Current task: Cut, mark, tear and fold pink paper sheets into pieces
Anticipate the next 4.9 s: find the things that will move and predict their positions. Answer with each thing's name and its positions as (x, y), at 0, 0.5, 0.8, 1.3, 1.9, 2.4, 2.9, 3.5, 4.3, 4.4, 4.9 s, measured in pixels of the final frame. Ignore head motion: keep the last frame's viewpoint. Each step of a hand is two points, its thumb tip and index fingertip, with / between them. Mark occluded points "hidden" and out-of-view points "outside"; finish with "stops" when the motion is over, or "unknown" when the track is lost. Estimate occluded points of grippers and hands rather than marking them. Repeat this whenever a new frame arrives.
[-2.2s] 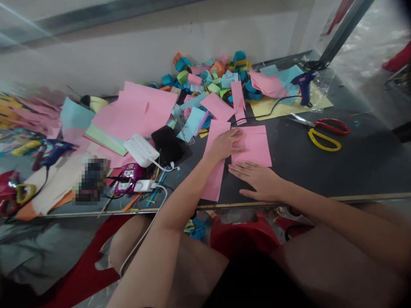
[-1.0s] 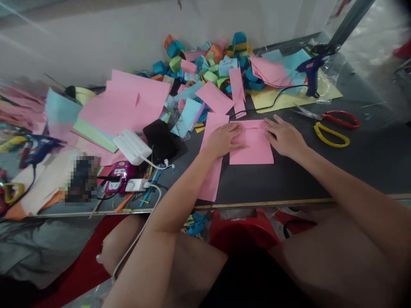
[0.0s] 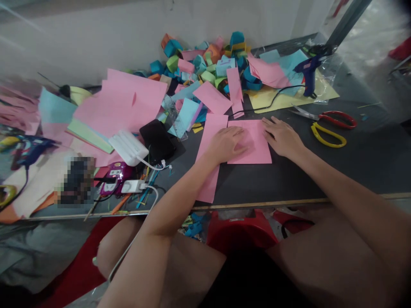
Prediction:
long pink paper strip: (209, 157) (209, 157) (209, 157) (209, 157) (199, 161) (206, 158) stops
left hand: (248, 146)/(244, 131) (261, 159)/(260, 141) (260, 158)/(254, 139) (249, 164)/(247, 130) (227, 165)/(230, 122) (229, 166)/(230, 119) (240, 146)/(240, 133) (245, 145)/(241, 138) (242, 143)/(239, 126) stops
right hand: (263, 132)/(256, 122) (265, 132)/(257, 120) (261, 151)/(249, 132) (261, 157)/(251, 141) (251, 156)/(257, 122) (251, 160)/(259, 129) (253, 156)/(258, 135) (247, 134)/(241, 123) (258, 135)/(253, 121) (260, 137)/(257, 122) (261, 138)/(259, 124)

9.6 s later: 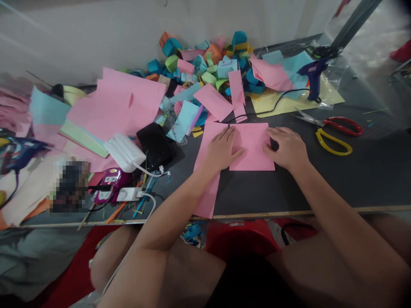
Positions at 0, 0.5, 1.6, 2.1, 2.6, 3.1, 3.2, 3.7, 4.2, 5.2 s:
left hand: (244, 148)/(237, 128) (244, 148)/(236, 128) (242, 146)/(238, 130) (240, 146)/(237, 130) (240, 146)/(238, 130) (241, 146)/(239, 130) (241, 145)/(239, 130) (239, 142)/(240, 130) (246, 163)/(239, 129) (235, 170)/(238, 130)

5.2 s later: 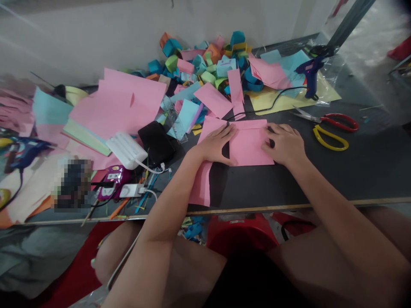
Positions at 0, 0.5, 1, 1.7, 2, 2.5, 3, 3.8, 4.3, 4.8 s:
folded pink paper sheet: (250, 143) (251, 143) (251, 143) (251, 143) (250, 142) (249, 146) (245, 141) (258, 137) stops
left hand: (235, 166)/(238, 127) (235, 166)/(239, 127) (235, 165)/(238, 127) (235, 166)/(238, 127) (235, 166)/(239, 127) (235, 138)/(235, 135) (229, 131)/(231, 131) (241, 150)/(240, 129) (241, 150)/(237, 125) (242, 144)/(236, 122)
right hand: (263, 141)/(260, 130) (254, 143)/(254, 117) (236, 163)/(237, 121) (265, 161)/(270, 121) (270, 162)/(272, 129) (269, 157)/(257, 150) (250, 163)/(242, 150) (242, 141)/(239, 124) (252, 138)/(248, 119) (251, 146)/(246, 121)

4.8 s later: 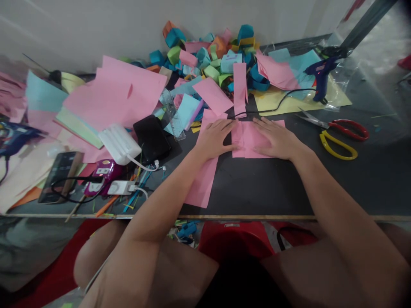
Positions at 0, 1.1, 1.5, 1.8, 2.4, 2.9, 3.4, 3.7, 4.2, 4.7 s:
right hand: (251, 148)/(248, 121) (251, 148)/(248, 121) (250, 148)/(248, 120) (250, 148)/(247, 120) (244, 152)/(241, 122) stops

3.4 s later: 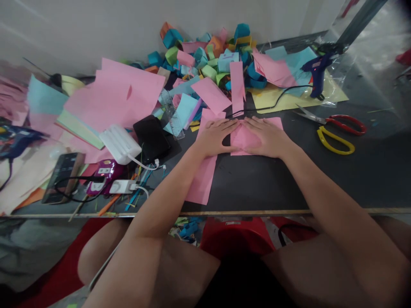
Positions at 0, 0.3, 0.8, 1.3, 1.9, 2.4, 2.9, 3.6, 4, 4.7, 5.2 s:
right hand: (242, 149)/(240, 120) (242, 149)/(241, 120) (241, 149)/(240, 121) (242, 149)/(241, 120) (242, 149)/(241, 120) (242, 149)/(241, 121) (261, 133)/(272, 100) (277, 112)/(307, 84) (274, 115)/(279, 96) (276, 158)/(280, 153) (279, 159)/(280, 153)

